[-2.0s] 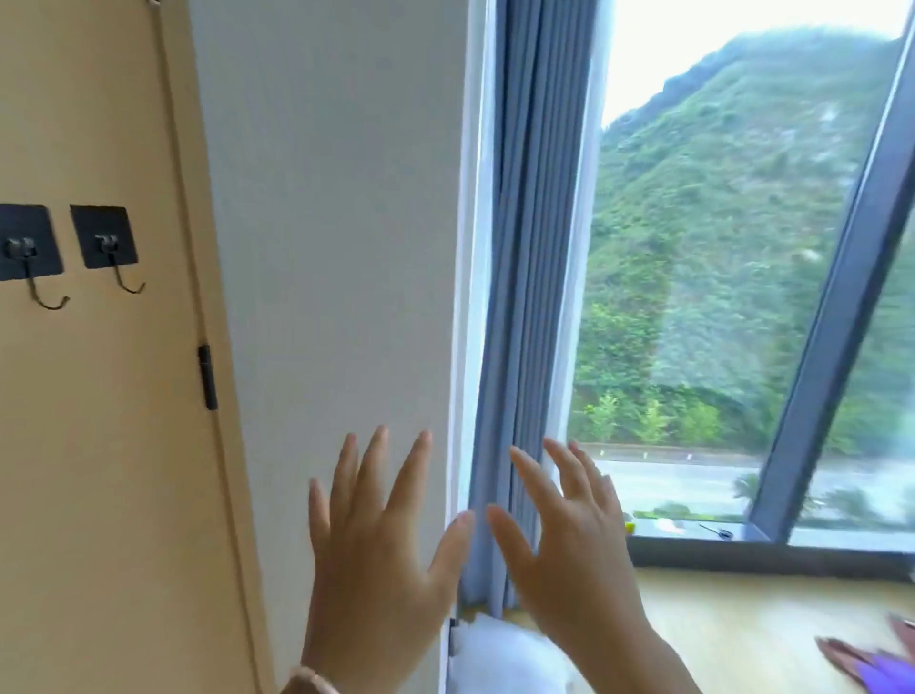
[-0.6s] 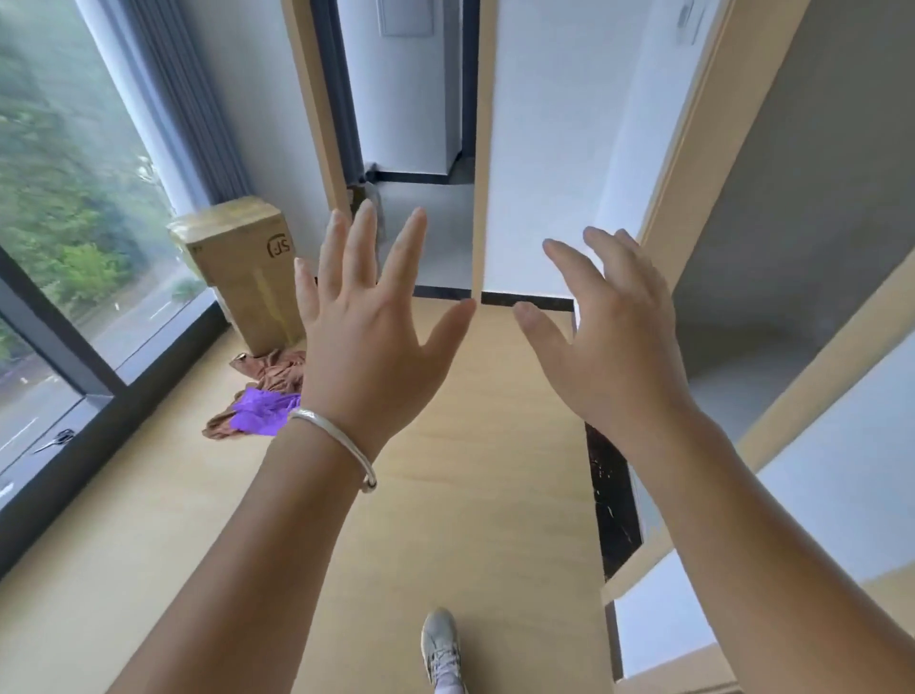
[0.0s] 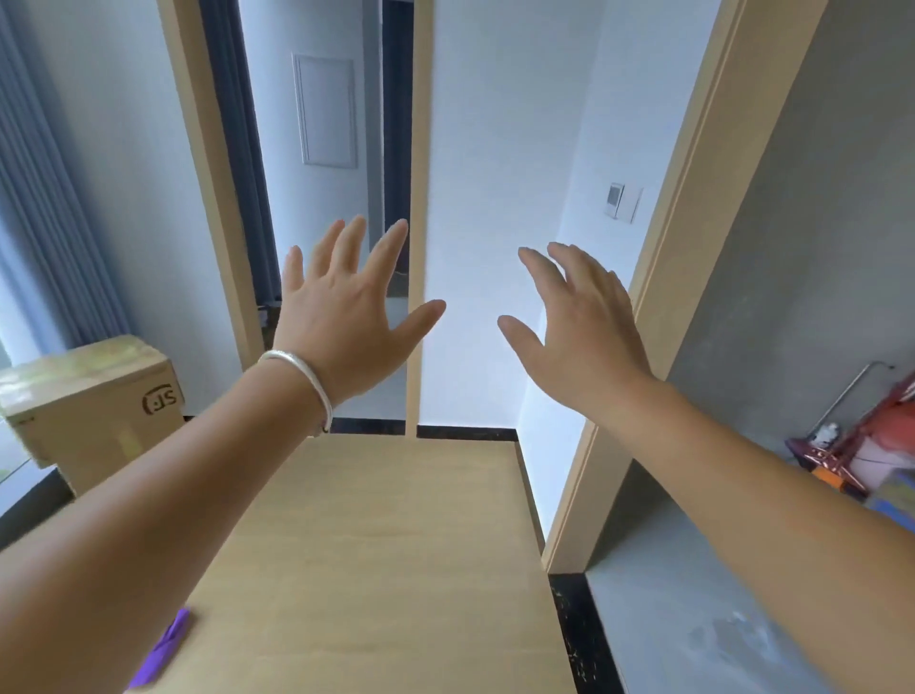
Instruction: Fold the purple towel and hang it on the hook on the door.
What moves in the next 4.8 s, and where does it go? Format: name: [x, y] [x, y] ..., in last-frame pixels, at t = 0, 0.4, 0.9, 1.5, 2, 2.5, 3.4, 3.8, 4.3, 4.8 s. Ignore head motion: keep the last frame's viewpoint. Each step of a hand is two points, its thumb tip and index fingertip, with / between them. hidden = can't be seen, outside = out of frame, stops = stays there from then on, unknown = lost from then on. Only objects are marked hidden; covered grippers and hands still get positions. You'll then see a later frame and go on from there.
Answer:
purple towel: [162, 648] [162, 648] [162, 648] [162, 648] [162, 648] [162, 648] [162, 648] [162, 648] [162, 648] [143, 637]
left hand: [438, 299]/[398, 219] [426, 219]/[400, 167] [407, 207]/[388, 173] [335, 192]/[316, 168] [251, 212]/[223, 190] [190, 244]/[150, 228] [27, 472]/outside [51, 591]/[10, 618] [62, 626]/[41, 640] [68, 633]/[56, 641]
right hand: [507, 315]/[529, 253] [479, 228]/[491, 189] [444, 210]/[451, 185] [363, 195]/[366, 177] [271, 212]/[263, 193] [207, 245]/[185, 231] [47, 438]/[14, 441] [66, 560]/[37, 570] [71, 612]/[50, 622] [90, 614]/[85, 619]

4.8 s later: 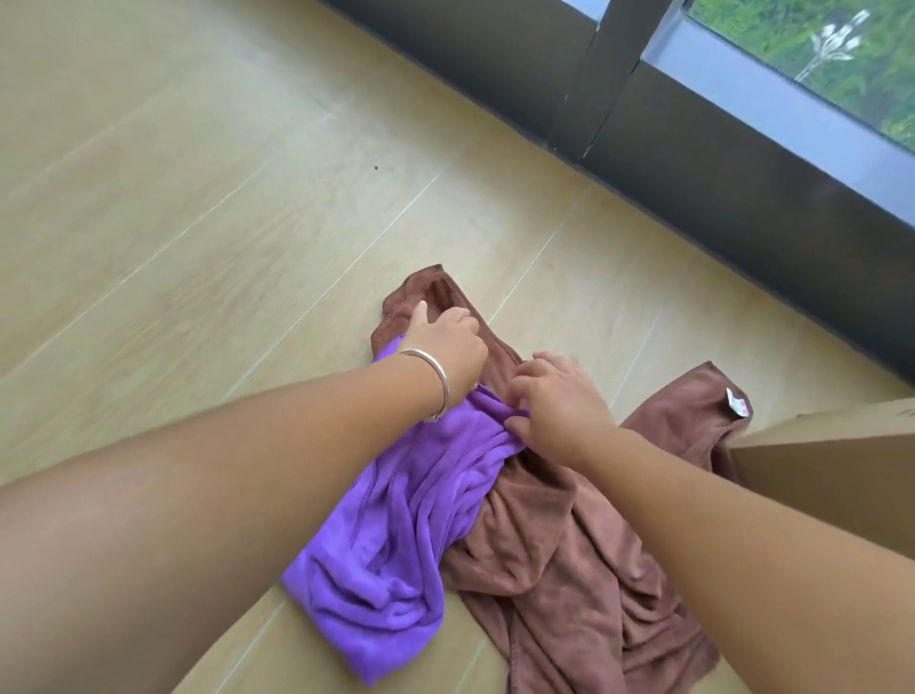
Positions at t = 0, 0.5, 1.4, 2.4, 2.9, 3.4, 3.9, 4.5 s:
purple towel: [400, 515] [248, 453] hidden hidden hidden outside outside outside
left hand: [477, 375]/[476, 353] [283, 18]/[294, 37] unknown
right hand: [507, 418]/[504, 405] [508, 358]/[547, 350] unknown

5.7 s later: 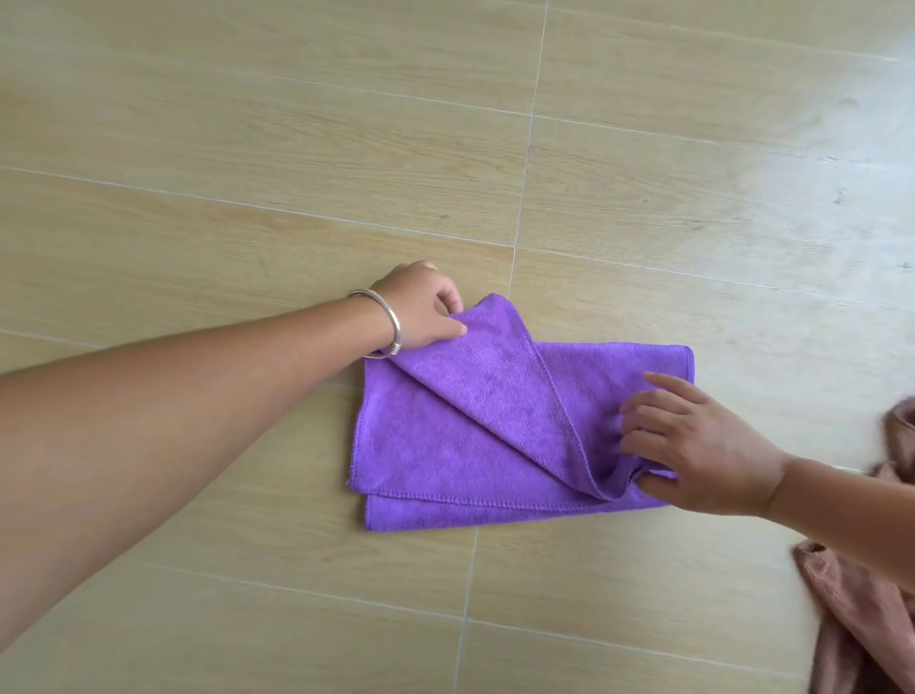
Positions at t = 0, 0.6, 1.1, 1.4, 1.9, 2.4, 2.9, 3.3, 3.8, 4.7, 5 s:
purple towel: [515, 422] [529, 428] [524, 430] [523, 399] [512, 359] [513, 359] [533, 296] hidden hidden hidden hidden
left hand: [467, 327]/[460, 317] [339, 495]/[357, 468] [360, 444]/[362, 446] [362, 264]/[361, 255] [411, 536]/[430, 440] [401, 494]/[419, 462] [267, 365]/[301, 301] unknown
right hand: [640, 469]/[629, 456] [638, 490]/[627, 470] [644, 461]/[642, 455] [646, 254]/[654, 236] [621, 506]/[601, 434] [656, 488]/[626, 440] [789, 398]/[751, 338] unknown

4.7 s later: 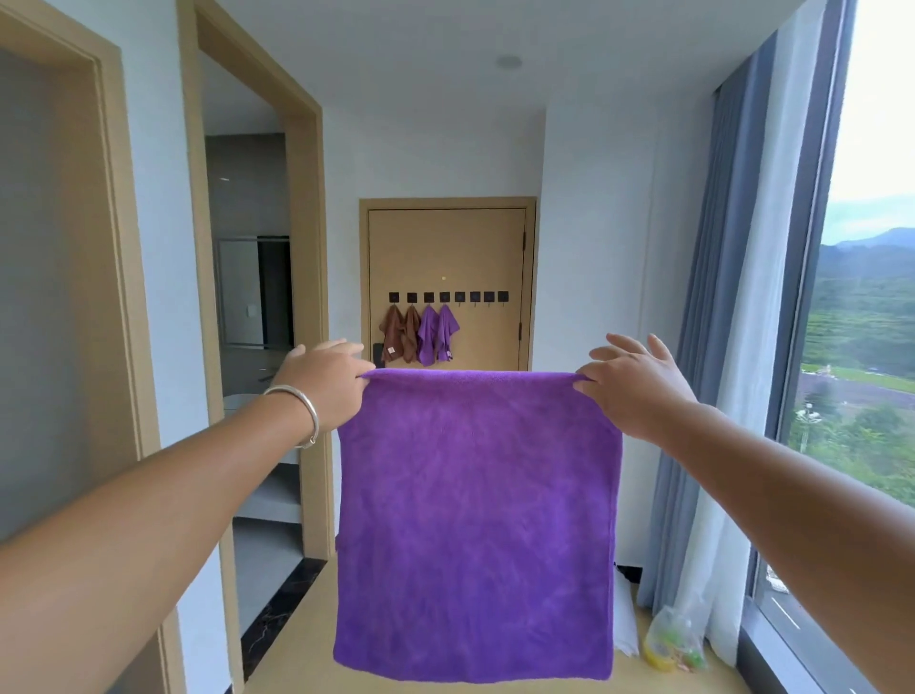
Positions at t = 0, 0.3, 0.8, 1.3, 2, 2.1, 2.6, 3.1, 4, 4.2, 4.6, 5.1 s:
purple towel: [476, 522] [464, 503] [449, 428] [455, 383] [441, 355] [443, 352] [457, 339] [453, 336] [448, 324] [451, 322] stops
left hand: [360, 373]/[368, 390] [352, 380]/[354, 396] [375, 348]/[381, 358] [396, 332]/[398, 341] [403, 321]/[406, 325] [407, 318]/[411, 323] [424, 312]/[425, 314] [426, 312]/[428, 313] [428, 307]/[435, 307] [434, 305]/[444, 303] [438, 304]/[447, 301] [453, 320]/[455, 320]
right hand: [584, 386]/[568, 372] [559, 377]/[546, 366] [516, 357]/[512, 352] [505, 340]/[500, 336] [478, 321]/[480, 325] [479, 321]/[481, 324] [483, 313]/[484, 315] [478, 312]/[480, 315] [476, 305]/[469, 306] [472, 304]/[465, 305] [471, 305]/[466, 304] [465, 316]/[464, 315]

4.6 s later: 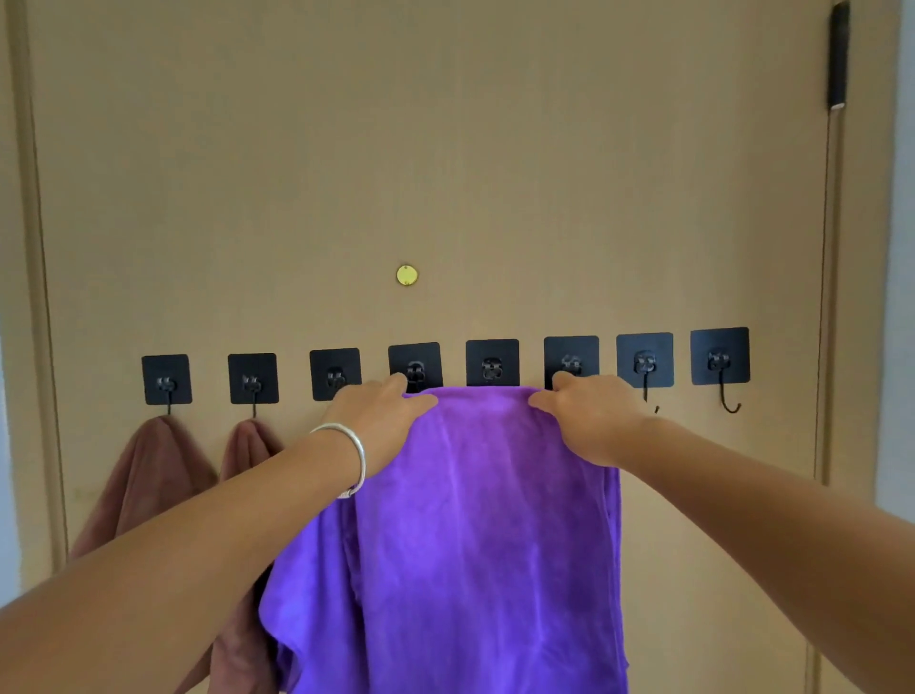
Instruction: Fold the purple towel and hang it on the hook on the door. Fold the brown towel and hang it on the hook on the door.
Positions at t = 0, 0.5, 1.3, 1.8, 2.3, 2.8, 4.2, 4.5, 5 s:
left hand: [386, 413]/[433, 388] [474, 497]/[480, 490] [558, 419]/[558, 352] [756, 454]/[748, 348] unknown
right hand: [562, 404]/[531, 396] [531, 467]/[521, 454] [620, 418]/[609, 401] [835, 467]/[880, 392] unknown

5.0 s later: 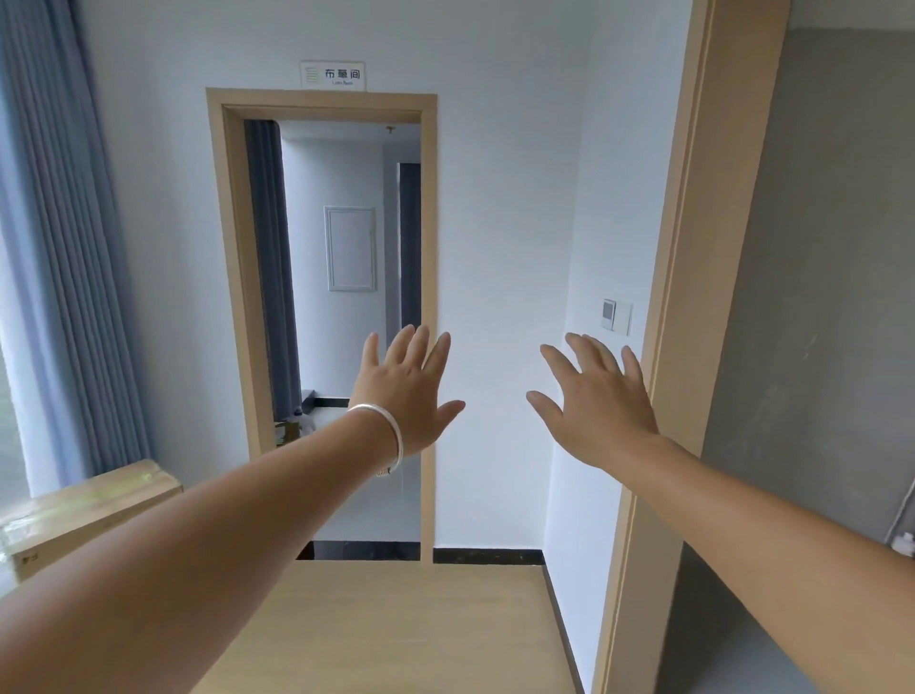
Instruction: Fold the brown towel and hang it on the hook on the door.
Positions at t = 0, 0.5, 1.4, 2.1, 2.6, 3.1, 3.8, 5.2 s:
left hand: [464, 395]/[446, 327] [477, 352]/[465, 311] [424, 323]/[415, 300] [303, 344]/[285, 325] [176, 379]/[145, 363] [57, 450]/[11, 446] [95, 636]/[57, 668] outside
right hand: [534, 388]/[548, 344] [528, 349]/[535, 323] [449, 321]/[454, 304] [326, 331]/[319, 316] [203, 360]/[189, 347] [84, 430]/[57, 422] [93, 603]/[63, 618] outside

